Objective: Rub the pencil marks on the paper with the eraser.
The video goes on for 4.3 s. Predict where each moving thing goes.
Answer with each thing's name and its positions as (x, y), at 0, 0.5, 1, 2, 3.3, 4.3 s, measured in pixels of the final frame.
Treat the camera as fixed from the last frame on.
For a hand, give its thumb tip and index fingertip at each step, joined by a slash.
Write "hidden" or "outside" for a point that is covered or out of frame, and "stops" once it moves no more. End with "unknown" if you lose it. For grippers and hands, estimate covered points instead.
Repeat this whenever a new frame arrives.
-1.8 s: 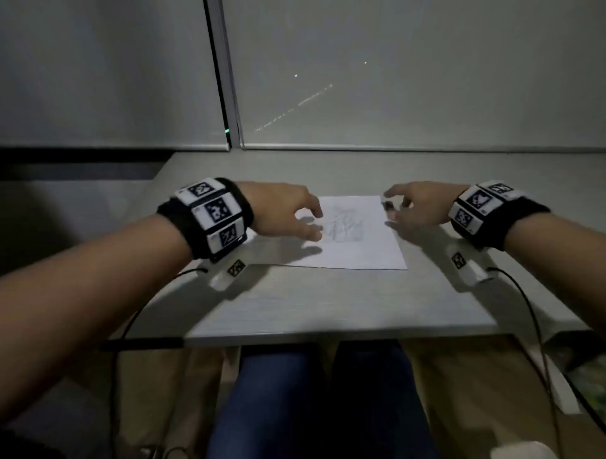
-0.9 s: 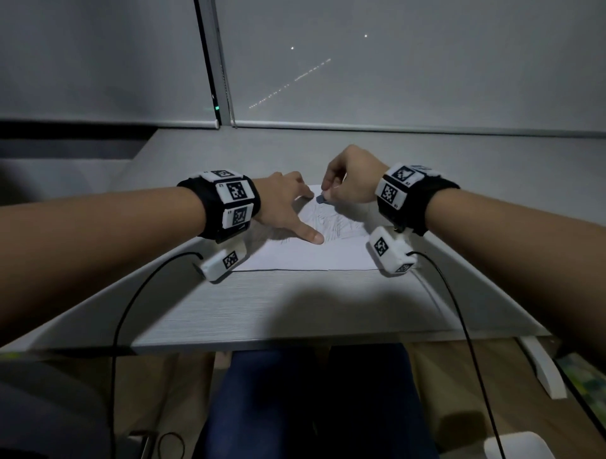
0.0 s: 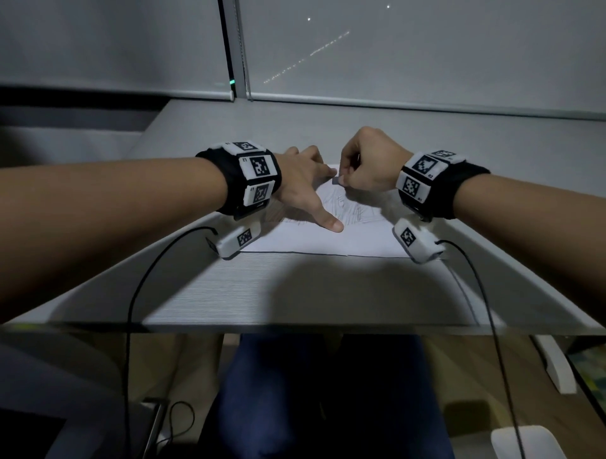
white paper sheet with pencil drawing: (327, 212) (327, 212) (327, 212) (327, 212) (332, 210) (321, 240)
small gray eraser: (336, 181) (340, 177) (342, 177) (338, 184) (352, 188) (333, 182)
left hand: (342, 228)/(333, 173) (341, 229)/(332, 172) (341, 229)/(331, 173) (346, 230)/(338, 177) (346, 231)/(337, 172) (327, 229)/(339, 172)
right hand: (339, 179)/(347, 181) (344, 174)/(351, 177) (348, 175)/(354, 180) (347, 179)/(350, 187) (357, 187)/(363, 191) (338, 179)/(341, 183)

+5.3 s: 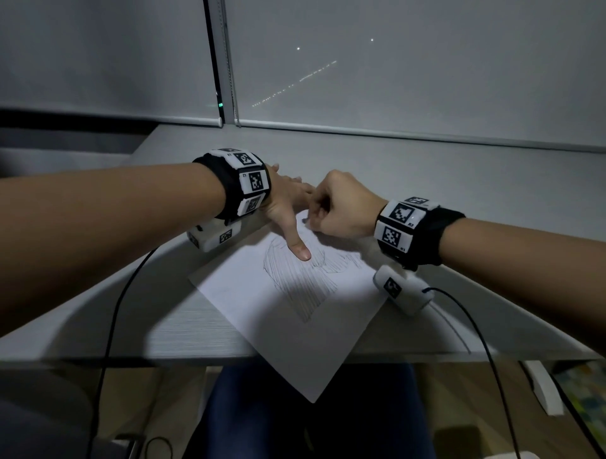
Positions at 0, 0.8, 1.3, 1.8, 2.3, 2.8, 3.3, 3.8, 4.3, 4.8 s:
white paper sheet with pencil drawing: (303, 267) (307, 267) (315, 274) (315, 273) (315, 272) (316, 273) (317, 273) (315, 273) (315, 273) (298, 271)
small gray eraser: (306, 221) (322, 205) (320, 209) (314, 212) (314, 208) (319, 210) (319, 221) (319, 226) (313, 224) (337, 206)
left hand: (310, 258)/(323, 205) (314, 254)/(325, 194) (315, 248)/(320, 207) (313, 251)/(320, 204) (312, 249)/(320, 204) (310, 251)/(325, 202) (311, 253)/(325, 207) (317, 260)/(329, 212) (312, 255)/(324, 207) (311, 229)/(318, 179)
right hand: (314, 219)/(316, 225) (328, 202)/(332, 207) (329, 207)/(330, 212) (318, 211)/(323, 213) (323, 205)/(322, 212) (326, 209)/(329, 215) (327, 220)/(331, 225) (328, 223)/(330, 229) (320, 224)/(324, 227) (343, 207)/(348, 210)

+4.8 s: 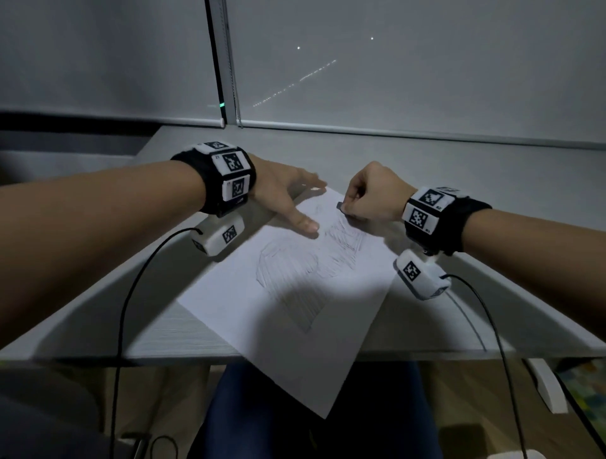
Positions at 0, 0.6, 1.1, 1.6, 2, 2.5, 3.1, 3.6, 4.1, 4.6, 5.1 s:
small gray eraser: (340, 205) (317, 210) (311, 219) (323, 213) (312, 218) (333, 203) (324, 207) (322, 204) (318, 211) (320, 223) (317, 231)
left hand: (314, 229)/(320, 179) (320, 245)/(324, 201) (321, 246)/(326, 203) (321, 245)/(328, 189) (320, 246)/(329, 201) (320, 241)/(315, 183) (320, 250)/(324, 208) (317, 250)/(325, 202) (317, 251)/(325, 205) (316, 253)/(329, 206) (315, 256)/(328, 217)
right hand: (345, 206)/(351, 209) (324, 208)/(326, 212) (318, 217)/(321, 221) (326, 213)/(333, 216) (317, 217)/(322, 220) (340, 205)/(341, 206) (333, 206)/(333, 210) (329, 202)/(332, 208) (326, 209)/(327, 215) (327, 223)/(332, 226) (323, 229)/(328, 232)

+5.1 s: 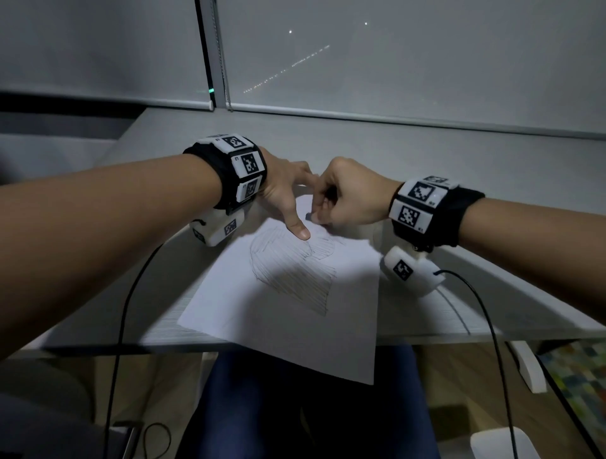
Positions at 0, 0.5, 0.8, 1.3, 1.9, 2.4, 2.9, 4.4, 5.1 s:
white paper sheet with pencil drawing: (293, 263) (293, 264) (291, 262) (291, 261) (280, 247) (278, 249) (278, 249) (278, 250) (276, 239)
small gray eraser: (310, 217) (310, 208) (301, 222) (301, 216) (333, 202) (306, 213) (311, 210) (329, 217) (328, 211)
left hand: (308, 242)/(321, 203) (306, 241)/(319, 198) (303, 240)/(311, 192) (304, 239)/(314, 195) (290, 230)/(317, 184) (312, 253)/(315, 195) (313, 254)/(318, 206) (320, 260)/(329, 186) (314, 250)/(323, 194)
right hand: (316, 215)/(321, 219) (313, 207)/(321, 208) (309, 221)/(312, 225) (309, 215)/(314, 218) (337, 202)/(344, 203) (312, 214)/(315, 215) (317, 208)/(325, 212) (336, 215)/(339, 219) (334, 211)/(337, 214)

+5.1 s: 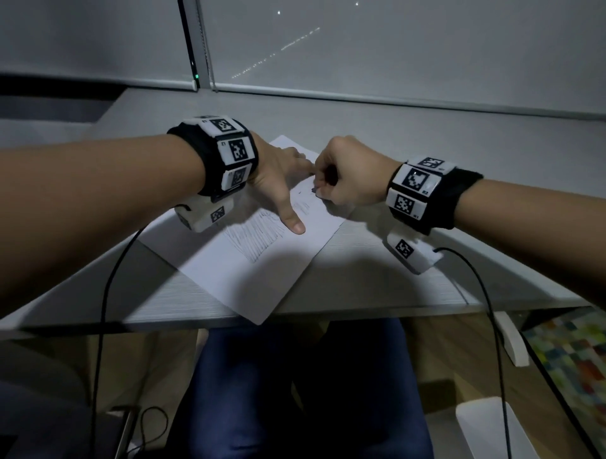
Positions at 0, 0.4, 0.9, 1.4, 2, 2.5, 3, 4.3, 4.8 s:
white paper sheet with pencil drawing: (263, 220) (264, 220) (264, 219) (263, 220) (262, 220) (263, 220) (247, 212) (251, 213) (253, 212)
small gray eraser: (314, 190) (310, 191) (314, 189) (305, 194) (293, 204) (292, 195) (320, 186) (313, 175) (311, 188)
left hand: (301, 228)/(311, 173) (305, 236)/(313, 175) (302, 232)/(313, 170) (303, 235)/(311, 180) (300, 237)/(302, 207) (304, 234)/(305, 192) (307, 211)/(304, 162) (304, 221)/(316, 167) (318, 226)/(322, 179)
right hand: (320, 189)/(324, 193) (317, 187)/(323, 194) (321, 187)/(326, 192) (316, 189)/(318, 196) (298, 202)/(303, 207) (300, 189)/(305, 195) (322, 185)/(328, 187) (316, 173)/(323, 178) (317, 185)/(323, 190)

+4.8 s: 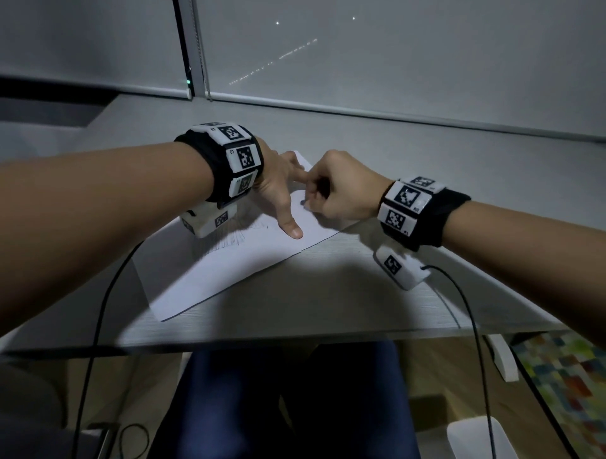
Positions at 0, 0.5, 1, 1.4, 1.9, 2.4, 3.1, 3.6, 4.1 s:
white paper sheet with pencil drawing: (243, 226) (244, 226) (242, 226) (243, 226) (271, 208) (299, 228) (295, 233) stops
small gray eraser: (304, 203) (306, 207) (307, 197) (298, 202) (337, 209) (294, 202) (288, 199) (283, 211) (285, 227)
left hand: (310, 244)/(316, 193) (309, 245)/(322, 195) (304, 247)/(316, 196) (297, 240)/(306, 190) (272, 231)/(270, 164) (288, 245)/(287, 187) (284, 251)/(292, 199) (285, 253)/(294, 203) (286, 254)/(302, 209)
right hand: (310, 200)/(316, 205) (314, 206)/(319, 211) (310, 195)/(319, 199) (304, 198)/(311, 204) (343, 207)/(350, 209) (298, 203)/(305, 202) (296, 196)/(299, 202) (288, 209)/(294, 212) (293, 225)/(298, 228)

